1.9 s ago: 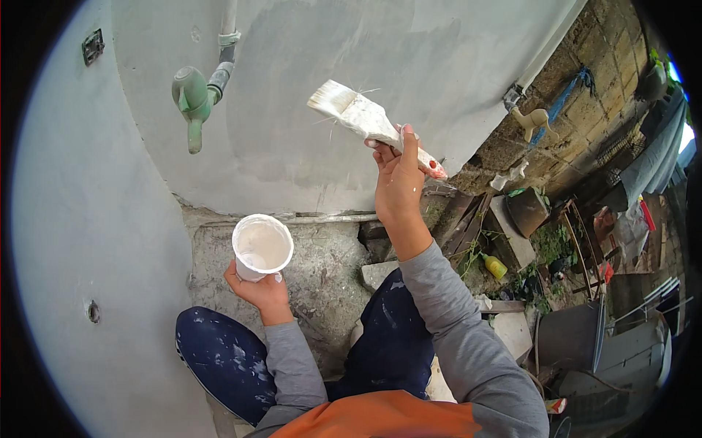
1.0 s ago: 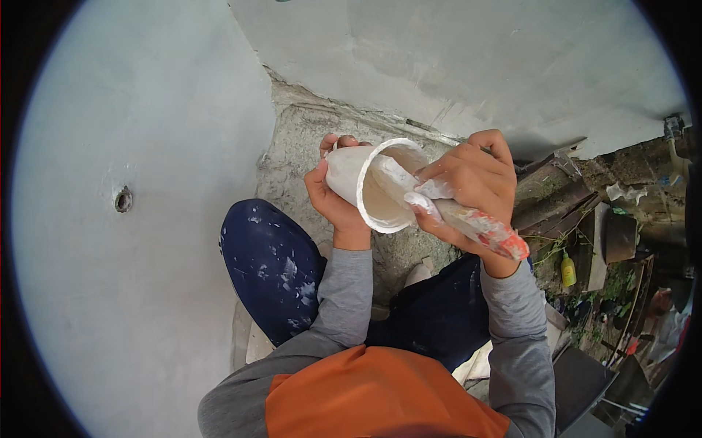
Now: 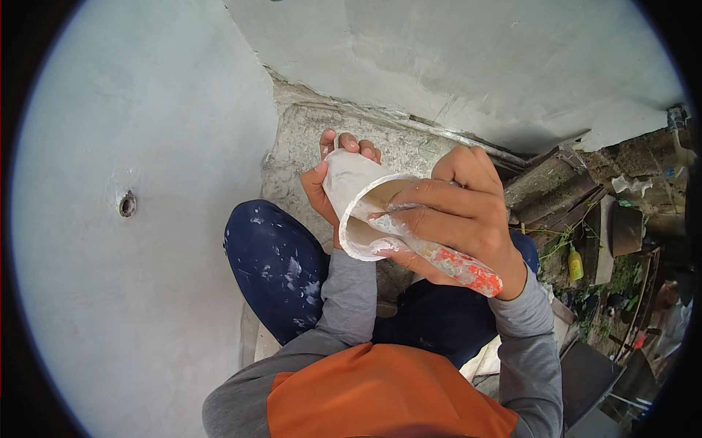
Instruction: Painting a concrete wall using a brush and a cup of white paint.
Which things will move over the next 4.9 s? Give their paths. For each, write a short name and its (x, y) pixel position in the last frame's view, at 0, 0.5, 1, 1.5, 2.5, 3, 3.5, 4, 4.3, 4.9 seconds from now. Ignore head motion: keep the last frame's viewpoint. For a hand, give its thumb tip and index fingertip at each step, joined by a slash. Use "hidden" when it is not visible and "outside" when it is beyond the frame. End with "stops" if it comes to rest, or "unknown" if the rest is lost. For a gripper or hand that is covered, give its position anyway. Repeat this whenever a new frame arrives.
white plastic paint cup: (364, 201) (356, 200) (356, 186) (351, 180) (364, 188) (356, 174) (335, 149) (171, 224) (180, 224) (196, 217)
paint-covered brush with red handle: (411, 239) (435, 194) (428, 172) (432, 148) (420, 206) (427, 164) (458, 100) (402, 50) outside (337, 21)
left hand: (316, 165)/(330, 133) (304, 174)/(311, 141) (307, 171)/(311, 145) (309, 170)/(318, 147) (312, 172)/(320, 142) (306, 169)/(313, 147) (296, 172)/(310, 142) (169, 238)/(172, 208) (174, 239)/(176, 209) (183, 231)/(188, 204)
right hand: (395, 253)/(407, 223) (415, 196)/(436, 193) (448, 136)/(442, 147) (483, 118)/(472, 115) (403, 212)/(419, 197) (459, 130)/(453, 149) (492, 103)/(475, 112) (404, 60)/(406, 53) (354, 25)/(337, 13) (348, 43)/(333, 32)

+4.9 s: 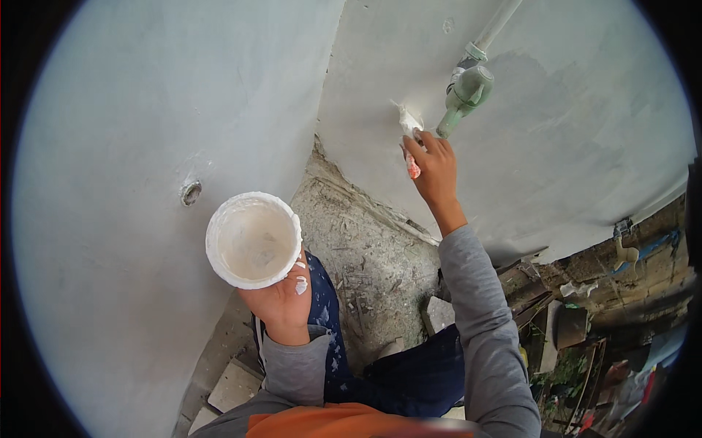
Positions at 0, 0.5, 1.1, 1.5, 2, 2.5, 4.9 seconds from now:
white plastic paint cup: (254, 241) (252, 237) (257, 234) (269, 239) (361, 269) (366, 283) (332, 278)
paint-covered brush with red handle: (410, 136) (383, 178) (408, 164) (401, 216) (499, 221) (470, 314) (458, 263)
left hand: (234, 248)/(249, 226) (236, 244)/(252, 223) (251, 241)/(266, 221) (271, 244)/(285, 224) (314, 249)/(331, 241) (307, 257)/(326, 238) (303, 276)/(329, 241)
right hand: (410, 155)/(406, 143) (382, 197)/(380, 190) (404, 188)/(404, 180) (398, 222)/(401, 219) (537, 236)/(530, 230) (475, 344)/(488, 320) (510, 239)/(498, 239)

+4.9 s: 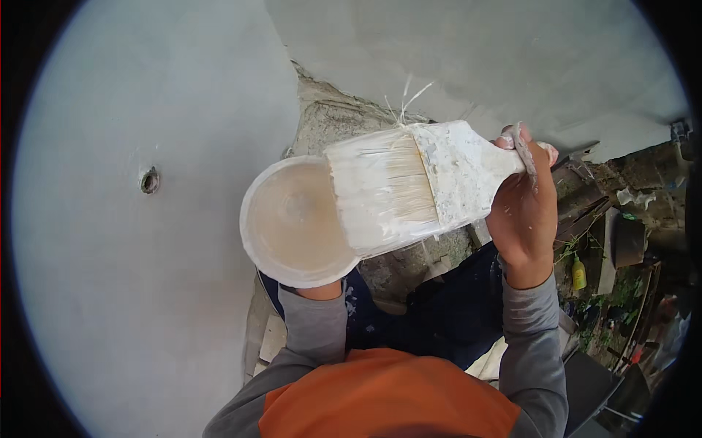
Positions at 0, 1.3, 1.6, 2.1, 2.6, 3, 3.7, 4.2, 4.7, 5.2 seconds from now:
white plastic paint cup: (301, 221) (220, 302) hidden hidden hidden hidden hidden hidden hidden hidden
left hand: (267, 228)/(286, 180) (262, 181)/(333, 184) outside unknown

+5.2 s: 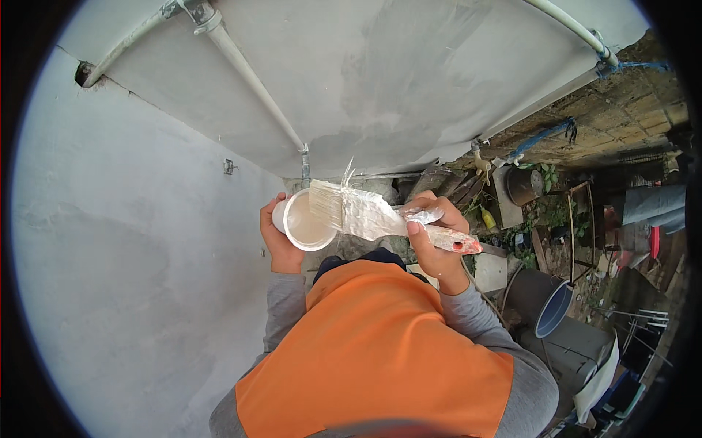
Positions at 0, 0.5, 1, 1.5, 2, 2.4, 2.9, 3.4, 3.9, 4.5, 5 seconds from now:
white plastic paint cup: (306, 219) (306, 224) (293, 229) (298, 227) (269, 228) (251, 226) (240, 235) (231, 248) (267, 231) (362, 164) (362, 147)
paint-covered brush with red handle: (386, 220) (353, 239) (331, 262) (313, 242) (280, 244) (251, 239) (246, 251) (239, 265) (284, 251) (427, 169) (494, 134)
left hand: (271, 203)/(281, 196) (270, 208)/(280, 200) (252, 212)/(263, 202) (262, 211)/(276, 201) (235, 218)/(250, 208) (223, 211)/(235, 203) (211, 219)/(223, 211) (205, 231)/(216, 223) (236, 213)/(248, 203) (331, 145)/(345, 141) (339, 137)/(357, 130)
right hand: (407, 220)/(416, 221) (369, 240)/(370, 232) (337, 273)/(346, 263) (314, 256)/(318, 238) (276, 254)/(278, 236) (250, 256)/(254, 238) (245, 265)/(250, 251) (237, 278)/(240, 263) (280, 258)/(287, 245) (429, 168)/(438, 168) (529, 148)/(520, 141)

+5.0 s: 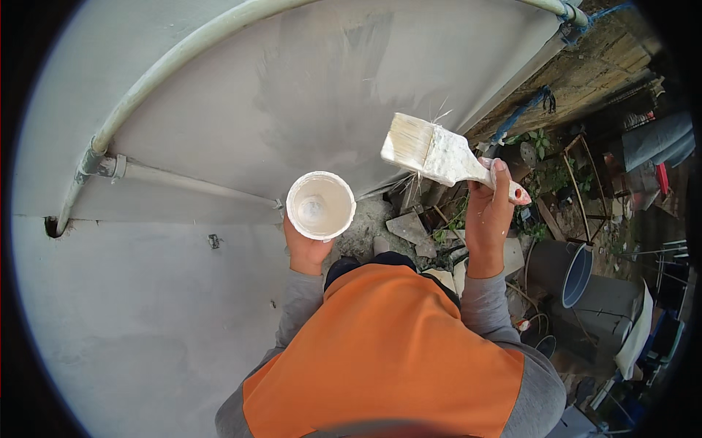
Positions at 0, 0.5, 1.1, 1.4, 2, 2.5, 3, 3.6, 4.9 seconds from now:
white plastic paint cup: (320, 206) (286, 217) (271, 217) (273, 216) (265, 221) (265, 223) (264, 227) (261, 228) (295, 243)
paint-covered brush with red handle: (452, 160) (438, 130) (484, 96) (440, 117) (439, 85) (414, 145) (394, 136) (492, 87) (357, 244)
left hand: (295, 203)/(309, 190) (267, 215)/(279, 203) (258, 216)/(268, 203) (257, 216)/(268, 202) (252, 221)/(264, 206) (251, 225)/(261, 210) (252, 228)/(263, 213) (249, 229)/(258, 215) (259, 242)/(266, 227)
right hand: (497, 166)/(485, 160) (462, 146)/(453, 143) (508, 120)/(493, 106) (454, 137)/(445, 130) (462, 118)/(446, 102) (429, 150)/(416, 144) (401, 155)/(398, 146) (505, 113)/(491, 96) (389, 256)/(398, 233)

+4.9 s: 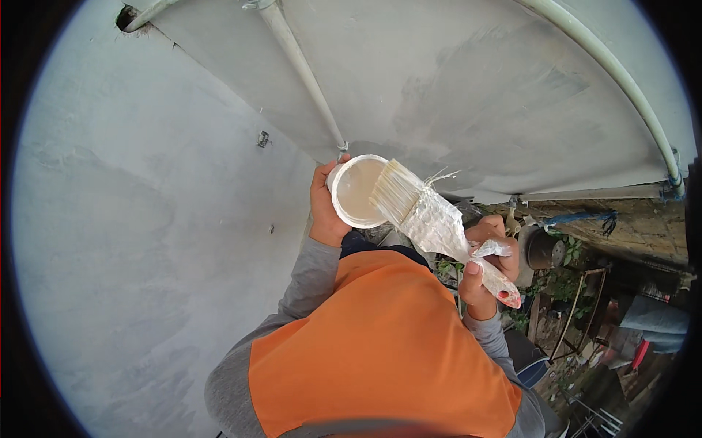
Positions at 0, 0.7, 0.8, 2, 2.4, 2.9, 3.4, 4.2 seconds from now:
white plastic paint cup: (361, 191) (385, 198) (388, 198) (425, 190) (408, 188) (393, 199) (401, 206) (349, 159)
paint-covered brush with red handle: (441, 230) (423, 228) (423, 227) (468, 214) (463, 230) (447, 246) (447, 256) (495, 171)
left hand: (327, 167)/(344, 159) (347, 162)/(361, 157) (350, 163)/(366, 157) (384, 174)/(398, 154) (358, 162)/(385, 159) (353, 152)/(391, 164) (366, 155)/(402, 171) (326, 152)/(350, 148)
right hand: (462, 257)/(481, 244) (414, 235)/(430, 221) (411, 233)/(426, 218) (476, 210)/(479, 217) (460, 233)/(474, 230) (441, 256)/(460, 251) (441, 260)/(459, 253) (501, 210)/(516, 205)

